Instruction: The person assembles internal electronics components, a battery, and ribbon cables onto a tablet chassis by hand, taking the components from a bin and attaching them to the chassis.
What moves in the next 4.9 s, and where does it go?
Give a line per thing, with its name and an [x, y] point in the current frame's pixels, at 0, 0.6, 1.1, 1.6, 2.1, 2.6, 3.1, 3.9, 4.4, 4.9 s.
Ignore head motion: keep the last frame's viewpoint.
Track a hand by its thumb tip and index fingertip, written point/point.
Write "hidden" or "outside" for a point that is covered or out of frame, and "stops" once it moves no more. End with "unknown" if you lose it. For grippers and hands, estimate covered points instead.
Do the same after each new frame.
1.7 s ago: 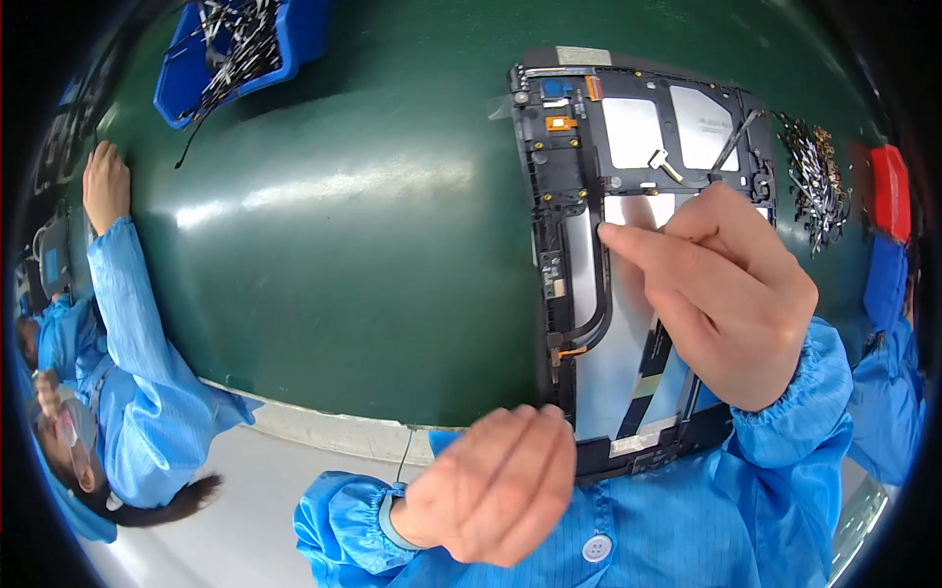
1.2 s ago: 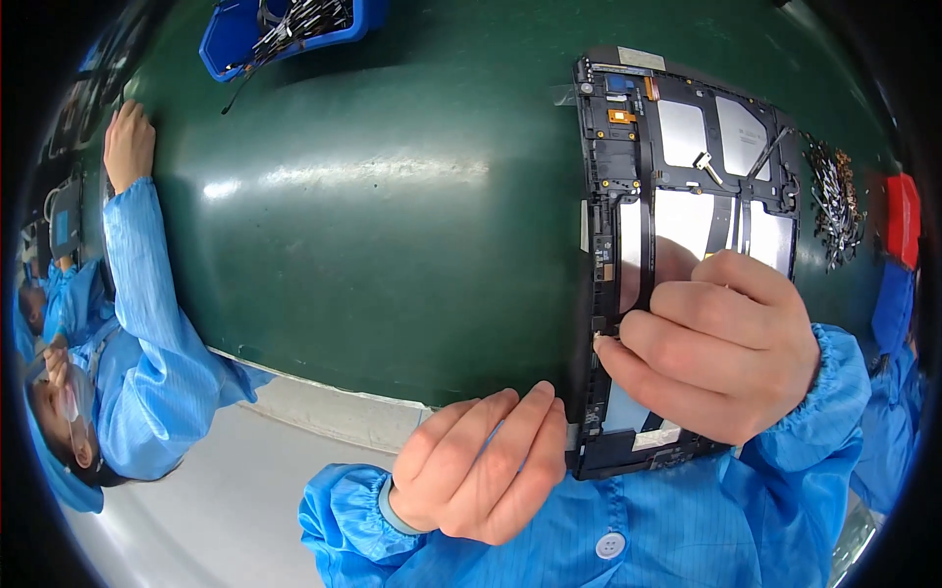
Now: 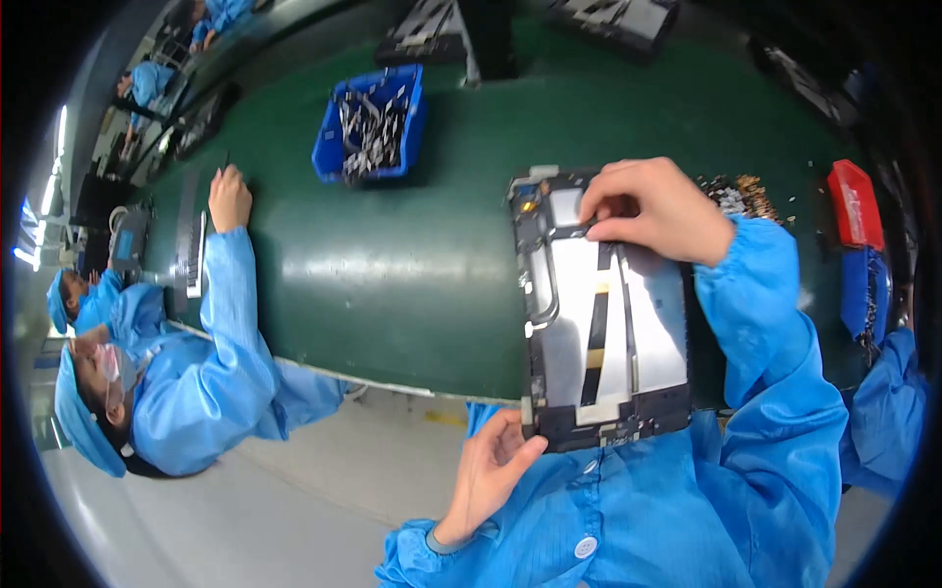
black tablet chassis with silver panels: [603, 309] [623, 260] [687, 25] [694, 43] [658, 28] stops
black tablet chassis with silver panels: [618, 18] [618, 18] [618, 18] [618, 18] [799, 64] hidden [697, 204] [597, 258] stops
thin black ribbon cable: hidden hidden [791, 133] [841, 130] [834, 138] [819, 152] [786, 182] [708, 284] [713, 338] [735, 309]
left hand: [536, 443]/[526, 423] [530, 387]/[508, 322] [668, 37]/[656, 30] [675, 57]/[655, 50] [754, 88]/[730, 51] [690, 44]/[685, 47] [590, 294]/[548, 171] [637, 343]/[656, 305] [693, 359]/[708, 321] [711, 361]/[718, 347]
right hand: [592, 238]/[589, 220] [656, 106]/[651, 98] [813, 108]/[808, 110] [849, 107]/[844, 105] [812, 96]/[806, 91] [854, 77]/[853, 79] [757, 148]/[751, 148] [696, 230]/[687, 225] [715, 337]/[722, 310] [719, 363]/[730, 335]

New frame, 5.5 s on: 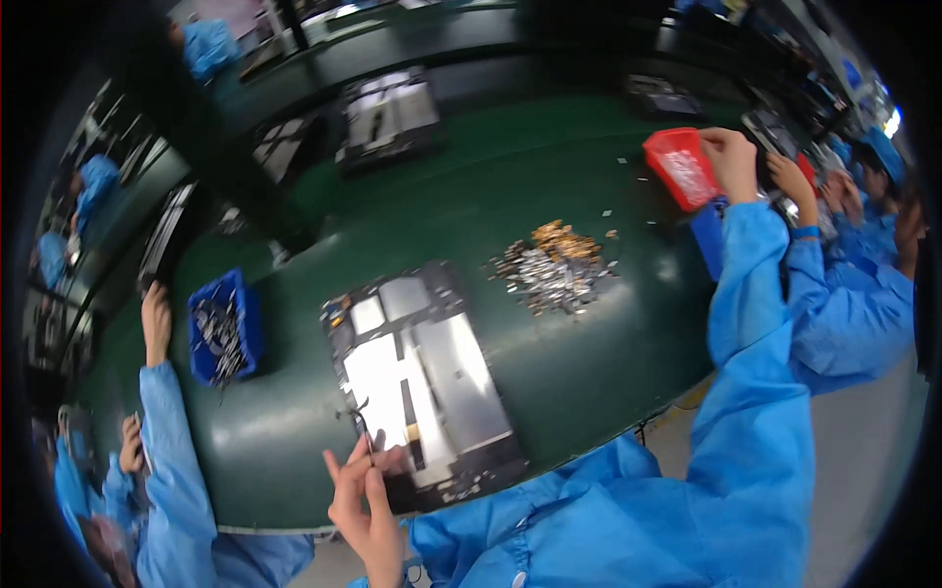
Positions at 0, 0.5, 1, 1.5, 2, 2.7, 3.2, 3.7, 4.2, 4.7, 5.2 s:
thin black ribbon cable: [359, 417] [432, 415] [407, 409] [401, 413] [403, 398] [402, 387] [401, 388] [401, 390] [399, 388] [396, 385] [391, 381]
left hand: [378, 467]/[389, 456] [432, 485]/[440, 468] [382, 482]/[377, 463] [380, 456]/[387, 437] [385, 451]/[389, 437] [419, 437]/[417, 427] stops
right hand: [706, 144]/[704, 135] [472, 444]/[426, 436] [408, 399]/[393, 390] [410, 398]/[390, 391] [410, 386]/[392, 375] [408, 368]/[397, 362] [407, 370]/[395, 364] [405, 368]/[390, 365] [401, 368]/[390, 366] [417, 374]/[384, 359] [401, 346]/[372, 334]

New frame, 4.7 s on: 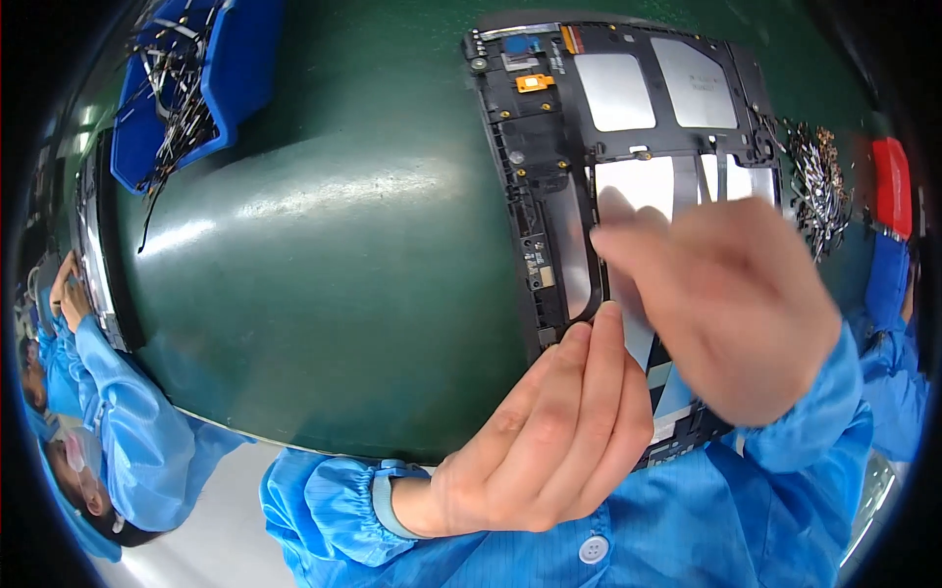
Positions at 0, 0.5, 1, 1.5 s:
thin black ribbon cable: [601, 257] [598, 249] [599, 236] [594, 235]
right hand: [652, 252]/[639, 207] [643, 178]/[611, 126] [613, 194]/[621, 173] [655, 244]/[638, 209]

